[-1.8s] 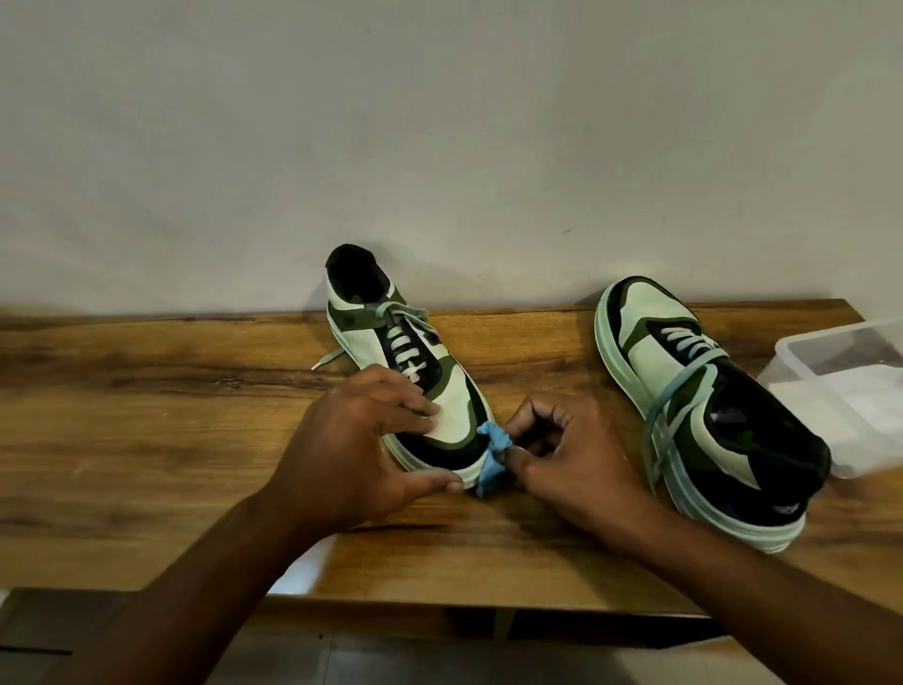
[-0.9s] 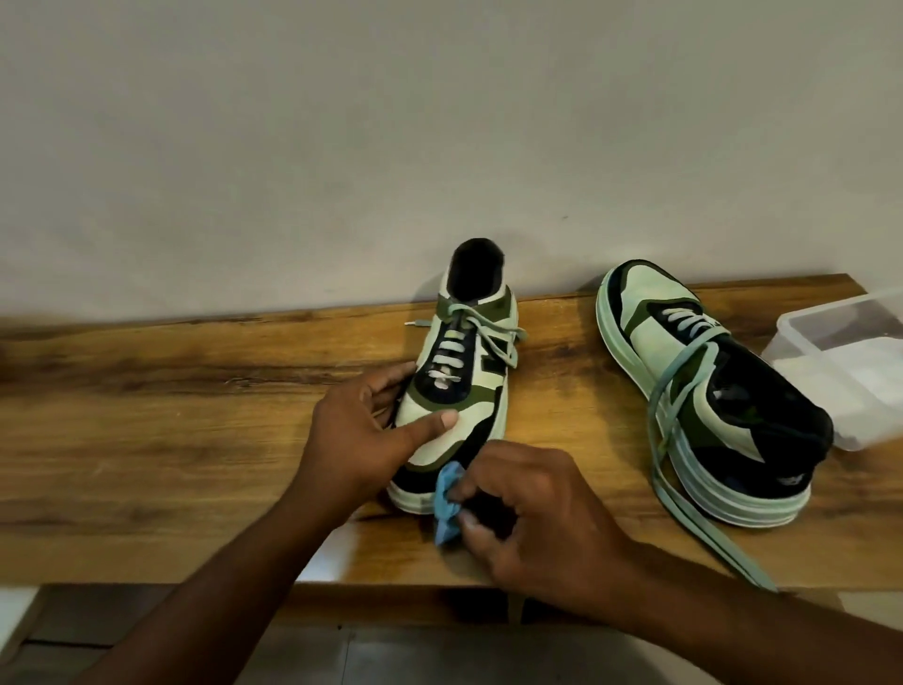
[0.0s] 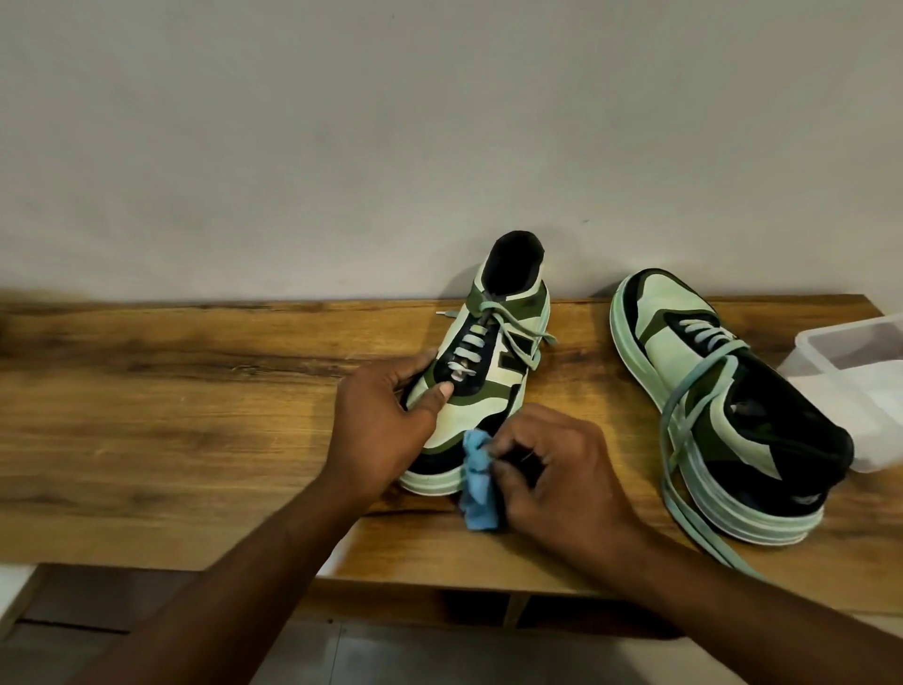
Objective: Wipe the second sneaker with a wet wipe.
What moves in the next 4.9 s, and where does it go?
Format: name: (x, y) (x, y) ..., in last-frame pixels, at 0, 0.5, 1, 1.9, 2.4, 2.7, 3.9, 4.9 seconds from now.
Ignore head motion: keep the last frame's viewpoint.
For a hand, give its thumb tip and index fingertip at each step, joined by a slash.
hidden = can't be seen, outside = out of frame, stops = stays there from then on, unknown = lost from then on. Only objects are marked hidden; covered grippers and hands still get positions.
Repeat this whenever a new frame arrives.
green, white and black sneaker: (483, 360) (475, 360) (483, 359) (489, 333) (489, 331) (499, 333) stops
crumpled blue wet wipe: (478, 479) (495, 434) (497, 455) (526, 370) (520, 372) (434, 414) (500, 365) (531, 334)
left hand: (444, 384)/(432, 347) (438, 383)/(426, 345) (485, 420)/(454, 357) (453, 456)/(439, 372) (455, 451)/(446, 381) (447, 455)/(446, 388) (477, 437)/(458, 340) (459, 400)/(463, 364)
right hand: (498, 466)/(493, 462) (509, 427)/(498, 420) (511, 450)/(502, 445) (538, 376)/(536, 346) (532, 371)/(526, 346) (458, 435)/(441, 412) (517, 360)/(512, 331) (542, 349)/(540, 323)

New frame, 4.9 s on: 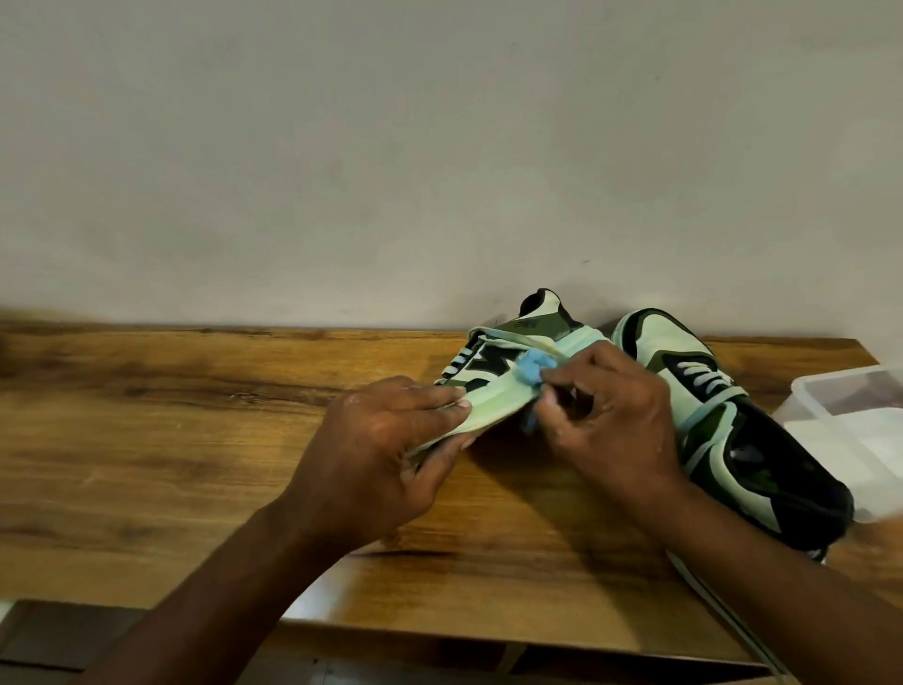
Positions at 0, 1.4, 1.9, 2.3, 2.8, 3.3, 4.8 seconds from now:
green, white and black sneaker: (502, 370) (510, 362) (511, 361) (505, 366) (502, 368) (497, 369) (473, 383)
crumpled blue wet wipe: (533, 374) (487, 389) (491, 389) (510, 371) (500, 367) (493, 367) (601, 321)
left hand: (461, 441)/(465, 405) (462, 443)/(471, 412) (461, 443)/(469, 411) (467, 444)/(473, 412) (455, 440)/(464, 406) (440, 438)/(452, 405) (477, 426)/(480, 386)
right hand: (544, 390)/(543, 364) (500, 415)/(493, 396) (501, 419)/(497, 403) (514, 398)/(510, 367) (505, 400)/(503, 372) (501, 411)/(495, 377) (618, 343)/(614, 306)

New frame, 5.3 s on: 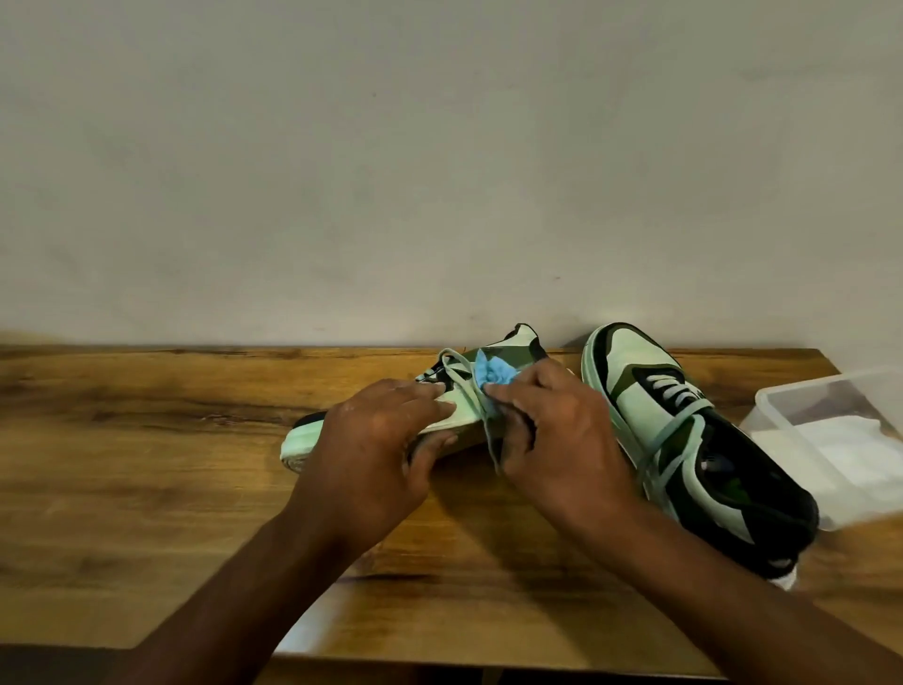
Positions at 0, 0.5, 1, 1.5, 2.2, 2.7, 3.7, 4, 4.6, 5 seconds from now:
green, white and black sneaker: (437, 401) (437, 401) (436, 402) (436, 400) (438, 402) (409, 410) (394, 427) (381, 443) (375, 443) (390, 448)
crumpled blue wet wipe: (492, 374) (496, 374) (506, 375) (518, 361) (508, 373) (542, 398) (530, 434) (504, 456) (510, 466) (541, 451)
left hand: (443, 438)/(448, 406) (444, 446)/(452, 414) (443, 446)/(451, 413) (447, 451)/(453, 416) (449, 449)/(455, 417) (385, 447)/(393, 410) (493, 480)/(483, 424) (503, 511)/(486, 462) (491, 508)/(476, 463) (479, 509)/(469, 480)
right hand: (505, 422)/(488, 383) (512, 419)/(492, 383) (525, 399)/(505, 372) (537, 388)/(519, 363) (530, 406)/(509, 380) (557, 400)/(550, 393) (542, 469)/(521, 424) (508, 517)/(492, 488) (517, 494)/(511, 480) (532, 453)/(543, 450)

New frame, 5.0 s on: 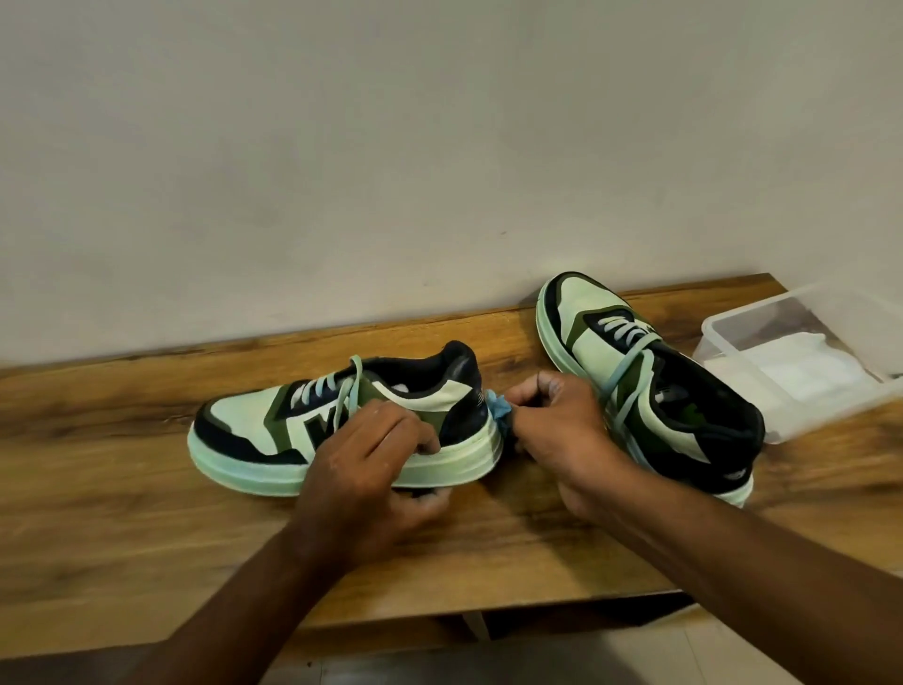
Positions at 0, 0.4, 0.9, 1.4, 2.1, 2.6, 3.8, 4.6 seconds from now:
green, white and black sneaker: (344, 424) (387, 378) (384, 372) (379, 375) (373, 375) (368, 375) stops
crumpled blue wet wipe: (498, 408) (469, 455) (457, 363) (477, 333) (478, 324) (450, 361) (451, 351) (439, 386)
left hand: (440, 471)/(426, 444) (425, 451)/(397, 421) (435, 376)/(427, 364) (426, 374)/(423, 366) (416, 375)/(415, 374) stops
right hand: (490, 411)/(500, 407) (471, 452)/(484, 440) (469, 377)/(464, 352) (478, 350)/(481, 337) (479, 347)/(479, 336) (456, 380)/(457, 369) (458, 373)/(457, 361) (442, 414)/(444, 406)

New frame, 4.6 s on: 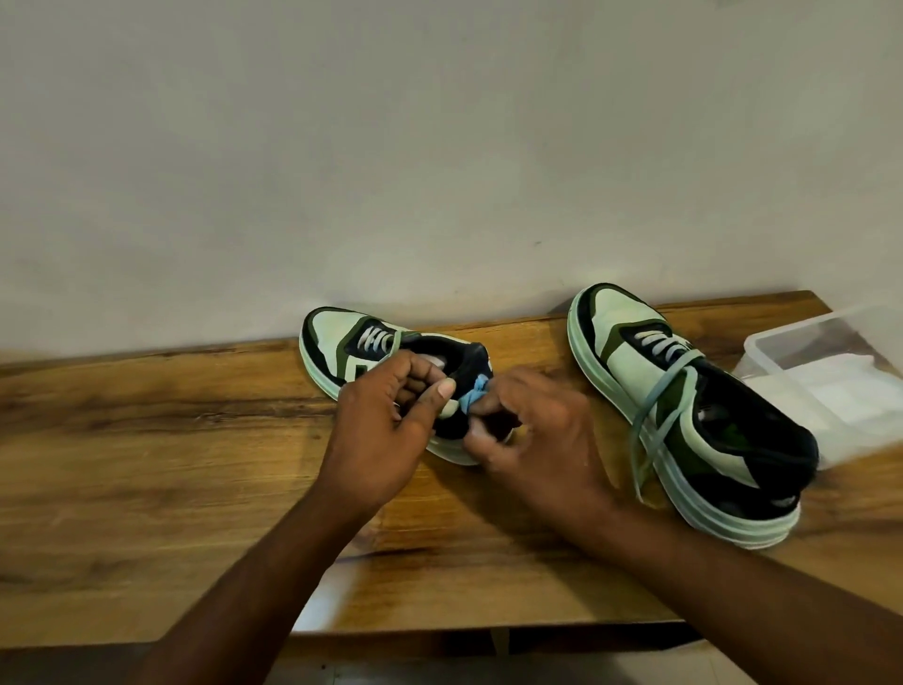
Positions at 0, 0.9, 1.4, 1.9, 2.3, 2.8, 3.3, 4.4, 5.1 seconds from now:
green, white and black sneaker: (401, 379) (402, 382) (402, 383) (406, 395) (430, 424) (425, 416) (419, 408) stops
crumpled blue wet wipe: (476, 394) (507, 413) (500, 414) (511, 421) (468, 531) (482, 450) (449, 440) (390, 516) (366, 529)
left hand: (446, 384)/(446, 384) (441, 383)/(441, 384) (441, 383)/(441, 387) (430, 411)/(423, 410) (447, 489)/(390, 474) (400, 430)/(390, 429) (409, 468)/(400, 434) (400, 445)/(393, 430) (398, 445)/(390, 429)
right hand: (477, 423)/(481, 415) (506, 442)/(509, 434) (502, 442)/(504, 435) (515, 445)/(522, 434) (483, 550)/(479, 538) (492, 467)/(496, 457) (462, 458)/(454, 426) (398, 540)/(399, 536) (382, 579)/(377, 557)

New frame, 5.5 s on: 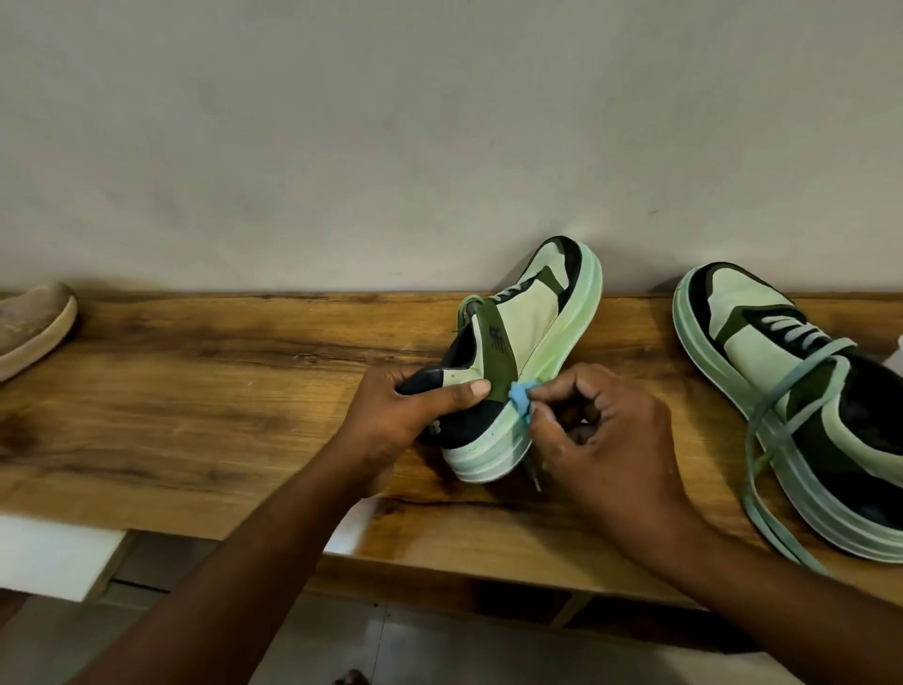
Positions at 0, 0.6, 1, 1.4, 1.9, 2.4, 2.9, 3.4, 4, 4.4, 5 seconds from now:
green, white and black sneaker: (511, 356) (529, 366) (542, 366) (547, 364) (546, 362) (541, 369) (542, 359) (542, 362) (546, 358) (550, 366) (524, 371)
crumpled blue wet wipe: (522, 398) (545, 378) (494, 407) (456, 409) (478, 380) (585, 328) (552, 383) (566, 371) (520, 427) (571, 384) (608, 308)
left hand: (480, 393)/(475, 378) (485, 427)/(489, 390) (492, 464)/(494, 407) (485, 449)/(485, 421) (498, 456)/(493, 411) (501, 449)/(497, 397) (511, 437)/(504, 385) (503, 432)/(500, 384) (511, 431)/(501, 382) (521, 444)/(518, 391) (469, 431)/(485, 398)
right hand: (533, 412)/(532, 400) (554, 384)/(556, 373) (505, 435)/(497, 422) (477, 442)/(462, 431) (499, 404)/(493, 394) (607, 326)/(608, 314) (562, 414)/(555, 389) (584, 390)/(577, 369) (546, 447)/(537, 439) (576, 412)/(581, 401) (616, 334)/(613, 317)

